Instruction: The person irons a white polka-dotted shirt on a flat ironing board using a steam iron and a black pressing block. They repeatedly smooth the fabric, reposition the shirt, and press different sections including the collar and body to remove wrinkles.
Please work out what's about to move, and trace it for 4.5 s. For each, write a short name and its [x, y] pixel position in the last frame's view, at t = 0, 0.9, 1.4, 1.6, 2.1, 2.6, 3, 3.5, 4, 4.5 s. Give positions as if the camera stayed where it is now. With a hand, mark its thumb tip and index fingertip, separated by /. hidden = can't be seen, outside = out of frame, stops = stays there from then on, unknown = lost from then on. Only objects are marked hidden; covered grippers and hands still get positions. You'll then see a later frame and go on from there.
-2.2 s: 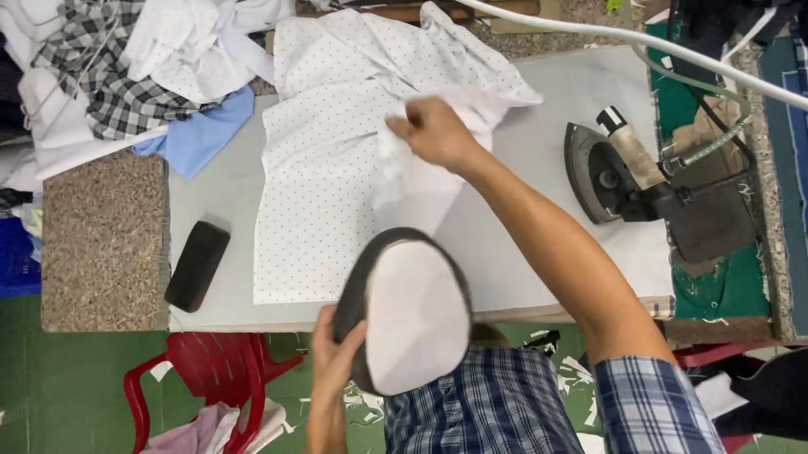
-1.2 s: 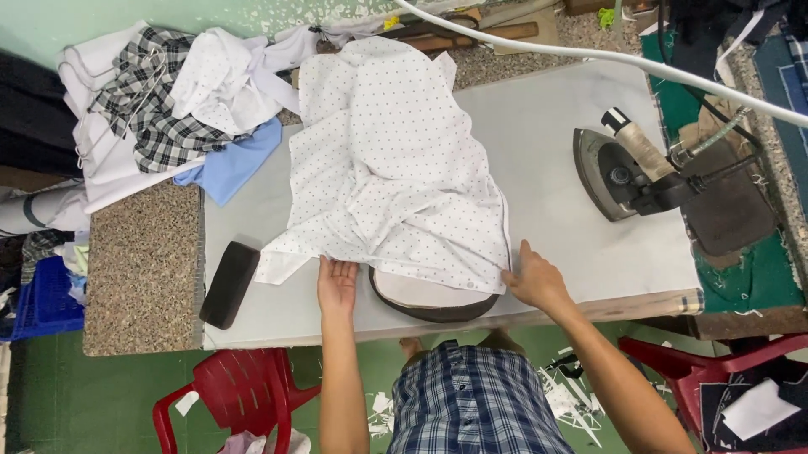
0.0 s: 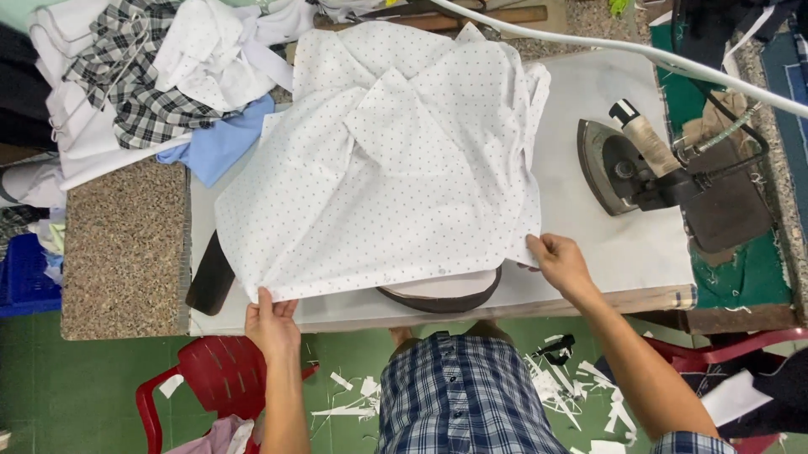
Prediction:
white polka-dotted shirt: [389, 170] [400, 185] [394, 180] stops
steam iron: [630, 165] [630, 165] [630, 165] [627, 163] [570, 192] [396, 268] [449, 241] [500, 238] [625, 209] [642, 186]
left hand: [262, 289]/[268, 302] [330, 323]/[305, 315] [408, 273]/[390, 242] [389, 289]/[358, 266] [416, 298]/[376, 267] [349, 355]/[300, 340] [423, 271]/[384, 246] [429, 265]/[394, 242] [428, 265]/[393, 242] [393, 310]/[356, 287]
right hand: [528, 237]/[538, 262] [521, 259]/[536, 241] [629, 204]/[672, 156] [673, 181]/[665, 150] [562, 180]/[588, 180] [359, 291]/[376, 268] [409, 239]/[433, 230] [472, 224]/[496, 221] [617, 176]/[642, 179] [649, 210]/[650, 186]

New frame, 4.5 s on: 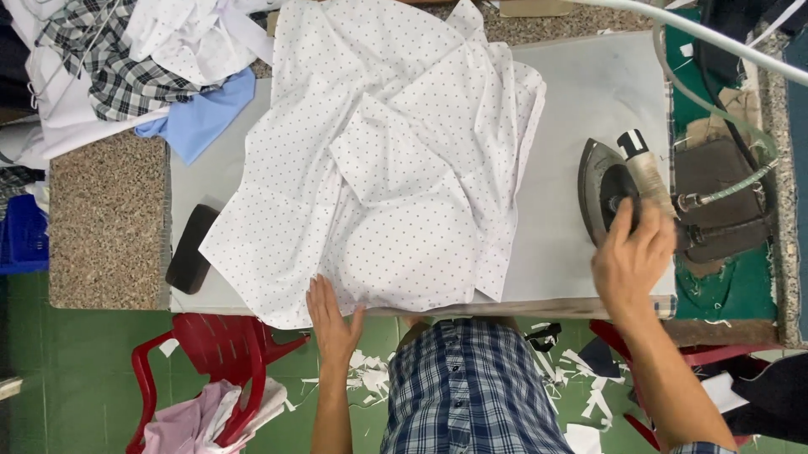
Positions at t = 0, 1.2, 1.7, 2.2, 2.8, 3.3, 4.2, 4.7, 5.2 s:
white polka-dotted shirt: [379, 164] [390, 152] [381, 186] [376, 174] stops
steam iron: [626, 195] [622, 201] [622, 201] [622, 201] [622, 201] [622, 201] [442, 227] [412, 234] [411, 238]
black pressing block: [191, 248] [191, 248] [191, 248] [191, 248] [191, 248] [191, 248] [191, 248] [195, 237] [254, 247]
left hand: [363, 304]/[325, 280] [198, 265]/[220, 253] [254, 354]/[275, 328] [415, 277]/[407, 234] [442, 239]/[444, 206] [459, 262]/[457, 219] [263, 261]/[232, 245] [179, 253]/[179, 242] unknown
right hand: [629, 223]/[632, 199] [526, 236]/[534, 256] [515, 295]/[521, 321] [460, 207]/[472, 208] [446, 263]/[481, 246] [573, 234]/[608, 216] [420, 251]/[438, 227] [393, 279]/[399, 244] [394, 285]/[395, 250]

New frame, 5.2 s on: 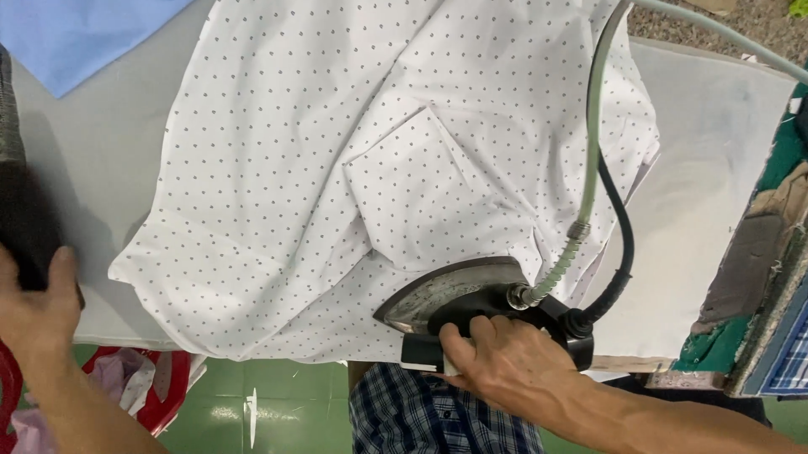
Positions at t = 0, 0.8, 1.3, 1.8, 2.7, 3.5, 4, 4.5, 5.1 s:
steam iron: [473, 313] [625, 339] [704, 289] [701, 297] [478, 378] [483, 348] [498, 348] [499, 369] [545, 365]
black pressing block: [210, 280] [414, 343] [518, 309] [170, 269] hidden hidden hidden [82, 199] [82, 199]
right hand: [446, 376]/[456, 335] [634, 371]/[656, 326] [689, 334]/[755, 309] [714, 282]/[709, 286] [506, 365]/[520, 369] [519, 328]/[512, 351] [529, 327]/[523, 349] [535, 343]/[539, 367] [555, 376]/[569, 360]

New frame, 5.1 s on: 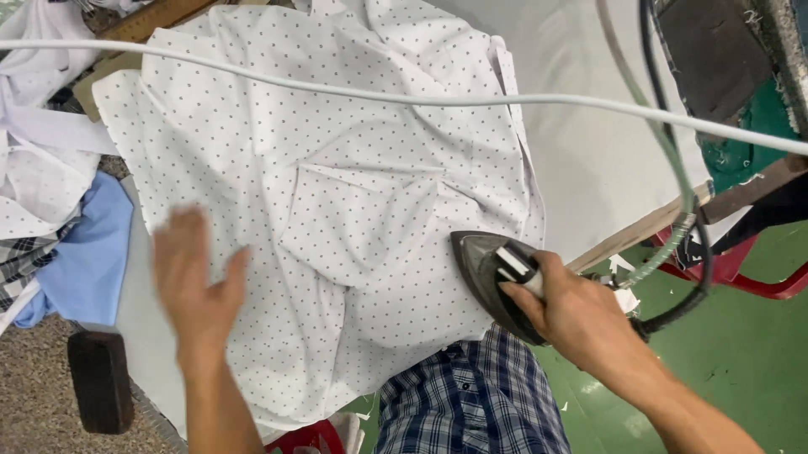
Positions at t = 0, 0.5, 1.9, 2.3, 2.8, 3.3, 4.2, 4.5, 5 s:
white polka-dotted shirt: [335, 208] [335, 208] [335, 208] [349, 228] [398, 220] [379, 218] [364, 204] [359, 211] [380, 207]
steam iron: [511, 284] [485, 291] [641, 126] stops
black pressing block: [100, 381] [99, 372] [179, 425] [151, 438] stops
left hand: [251, 252]/[203, 216] [130, 369]/[71, 367] [190, 404]/[151, 422] [348, 398]/[308, 387] [353, 417]/[353, 416] [403, 409]/[401, 381] [310, 360]/[300, 363] [432, 314]/[404, 294] [454, 312]/[409, 285]
right hand: [510, 291]/[533, 266] [469, 273]/[500, 272] [566, 211]/[583, 212] [534, 270]/[524, 278] [679, 196]/[684, 198] [594, 285]/[621, 299] [404, 249]/[408, 244] [418, 334]/[403, 330] [467, 318]/[468, 276]

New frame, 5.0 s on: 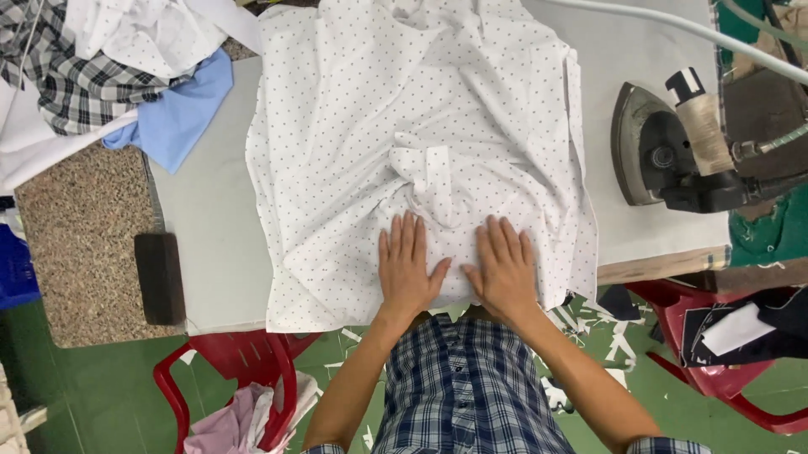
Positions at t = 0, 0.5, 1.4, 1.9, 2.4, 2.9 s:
steam iron: [672, 149] [672, 149] [672, 149] [672, 149] [671, 159] [451, 286]
left hand: [454, 261]/[425, 223] [417, 255]/[390, 233] [425, 251]/[390, 213] [469, 273]/[444, 226] [481, 280]/[455, 235] [176, 274]/[123, 275]
right hand: [463, 270]/[477, 234] [427, 196]/[424, 200] [464, 251]/[480, 212] [658, 198]/[725, 165] [671, 137]/[687, 132] [444, 276]/[473, 262]

